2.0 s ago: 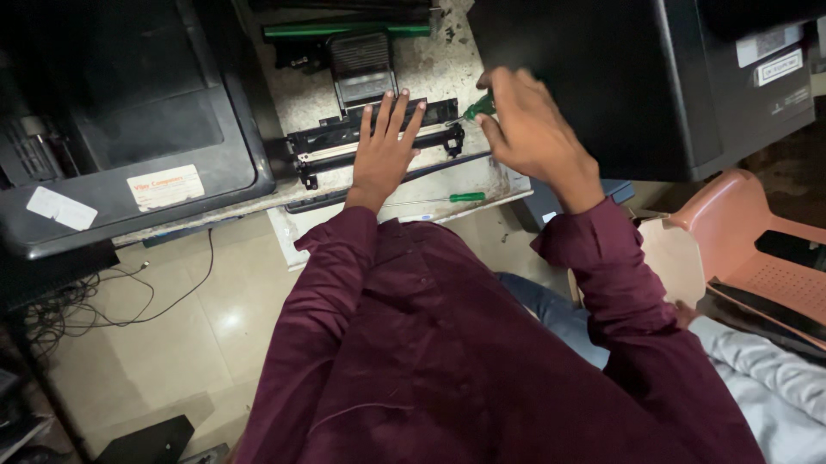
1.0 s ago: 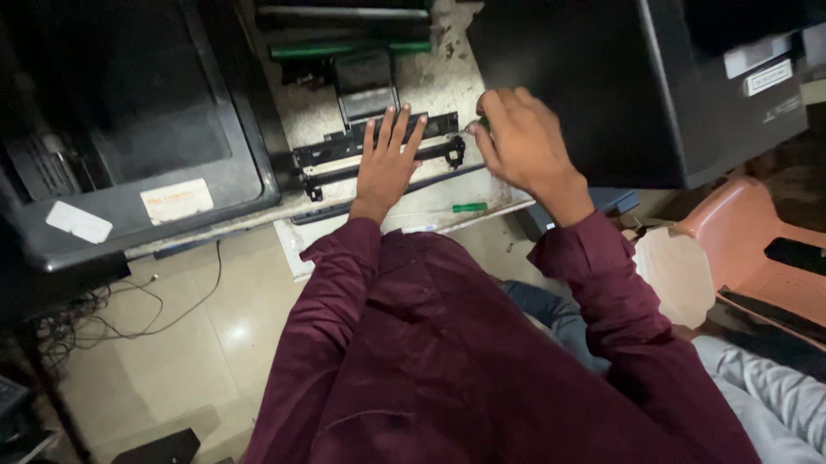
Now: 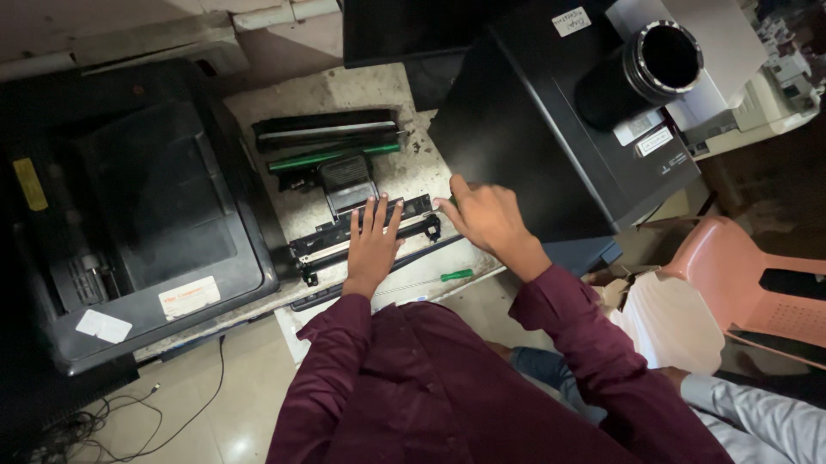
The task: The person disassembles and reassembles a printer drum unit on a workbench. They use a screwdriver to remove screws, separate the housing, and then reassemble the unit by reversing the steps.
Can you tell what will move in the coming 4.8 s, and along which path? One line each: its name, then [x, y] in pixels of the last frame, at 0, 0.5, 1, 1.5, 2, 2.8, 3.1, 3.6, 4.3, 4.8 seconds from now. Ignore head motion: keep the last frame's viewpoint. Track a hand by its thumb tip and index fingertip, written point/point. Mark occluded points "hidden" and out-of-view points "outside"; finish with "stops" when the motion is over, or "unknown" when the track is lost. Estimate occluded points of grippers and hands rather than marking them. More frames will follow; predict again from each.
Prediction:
large green-handled screwdriver: [452, 202] [449, 204] [449, 204] [447, 206] [452, 207] [461, 202] [461, 202] [466, 199] [526, 223] [432, 240]
left hand: [404, 243]/[400, 202] [404, 244]/[400, 204] [403, 244]/[399, 204] [403, 243]/[400, 205] [403, 243]/[399, 205] [405, 236]/[396, 200] [416, 218]/[409, 199] [413, 208]/[411, 200] [380, 204]/[402, 193] [406, 221]/[421, 215]
right hand: [441, 204]/[459, 192] [441, 210]/[459, 197] [437, 214]/[460, 196] [434, 213]/[456, 195] [441, 212]/[459, 198] [469, 210]/[475, 186] [471, 210]/[481, 187] [480, 205]/[494, 185] [523, 193]/[528, 187] [419, 233]/[415, 218]

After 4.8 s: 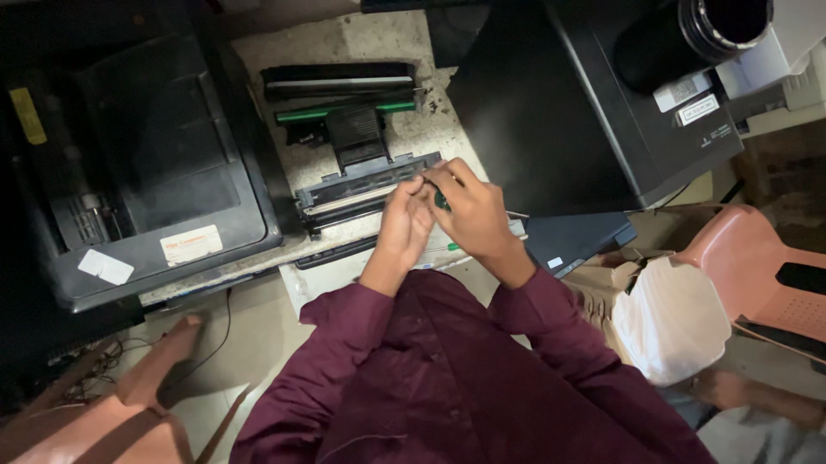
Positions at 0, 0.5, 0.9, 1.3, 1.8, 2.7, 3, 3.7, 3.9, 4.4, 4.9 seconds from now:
large green-handled screwdriver: [444, 201] [477, 166] [453, 116] [445, 110] [443, 113] [318, 176] [320, 178] [303, 186] [304, 185] [297, 191] hidden
left hand: [418, 180]/[434, 174] [395, 220]/[404, 216] [372, 236]/[376, 228] [356, 249]/[356, 238] [345, 259]/[325, 237] [324, 243]/[312, 237] [327, 238]/[320, 246] stops
right hand: [430, 193]/[427, 175] [463, 160]/[466, 159] [443, 122]/[456, 120] [442, 108]/[455, 102] [433, 122]/[443, 110] [310, 179]/[315, 161] [312, 182]/[318, 166] [295, 193]/[295, 172] [294, 193]/[296, 172] [286, 198]/[289, 174] [280, 195]/[278, 177]

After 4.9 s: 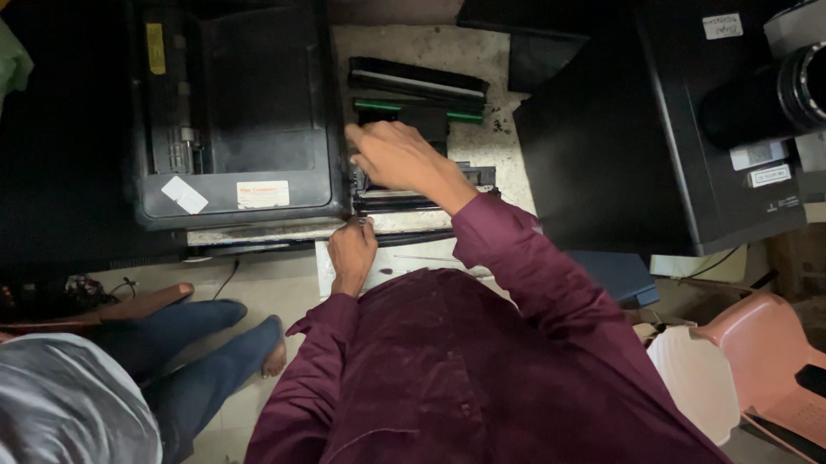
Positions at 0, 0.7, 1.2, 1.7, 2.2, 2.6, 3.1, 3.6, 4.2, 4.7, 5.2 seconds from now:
right hand: [357, 160]/[360, 143] [353, 163]/[353, 141] [347, 149]/[364, 133] [348, 157]/[368, 138] [340, 166]/[361, 139] [359, 165]/[356, 141] [355, 159]/[353, 137] [357, 154]/[364, 136] [356, 157]/[368, 141] [354, 170]/[356, 139] [356, 166]/[351, 141]

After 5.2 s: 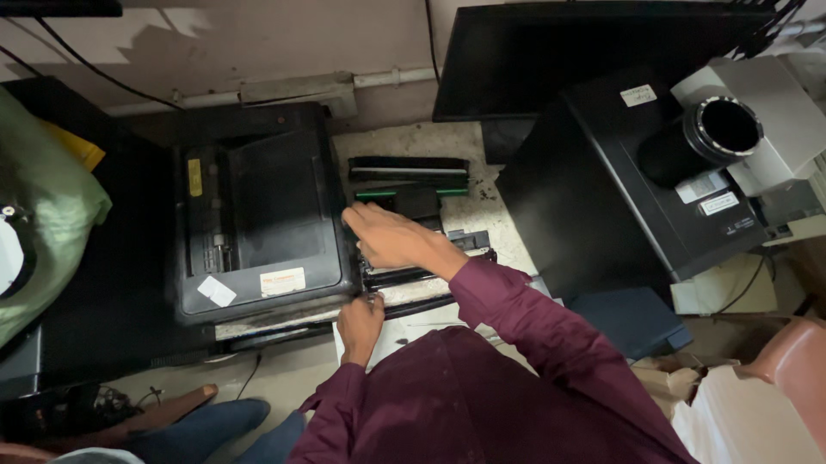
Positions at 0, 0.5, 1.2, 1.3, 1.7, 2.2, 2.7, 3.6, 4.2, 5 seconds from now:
large green-handled screwdriver: hidden hidden hidden hidden hidden hidden hidden hidden [375, 235] [442, 285]
left hand: [380, 294]/[372, 309] [379, 296]/[371, 305] [380, 296]/[373, 308] [380, 297]/[373, 309] [380, 296]/[372, 308] [380, 296]/[372, 308] [380, 296]/[372, 309] [380, 295]/[372, 309] [378, 299]/[367, 310] [410, 258]/[421, 259]
right hand: [359, 245]/[353, 225] [366, 246]/[351, 221] [347, 250]/[352, 222] [348, 251]/[365, 228] [357, 252]/[349, 225] [356, 259]/[348, 228] [364, 252]/[350, 227] [361, 249]/[353, 229] [377, 238]/[371, 210] [449, 305]/[460, 294]

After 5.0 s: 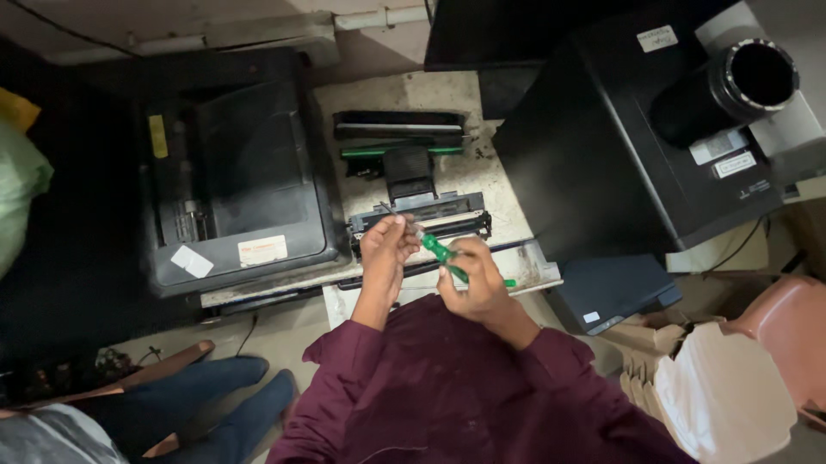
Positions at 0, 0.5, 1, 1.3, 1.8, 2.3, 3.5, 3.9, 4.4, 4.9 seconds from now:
large green-handled screwdriver: [435, 247] [402, 274] [434, 257] [484, 221] [471, 241] [481, 237] [513, 226] [519, 217] [495, 213] [499, 216]
left hand: [401, 218]/[412, 219] [395, 231]/[398, 231] [386, 254]/[389, 252] [366, 275]/[376, 271] [369, 279]/[378, 274] [362, 262]/[372, 268] [362, 268]/[369, 270] stops
right hand: [442, 268]/[454, 258] [462, 238]/[462, 236] [448, 252]/[444, 252] [502, 220]/[499, 221] [485, 235]/[485, 239] [496, 232]/[494, 234] [534, 217]/[531, 224] [501, 213]/[503, 219] [479, 215]/[483, 209] [481, 217]/[483, 212]

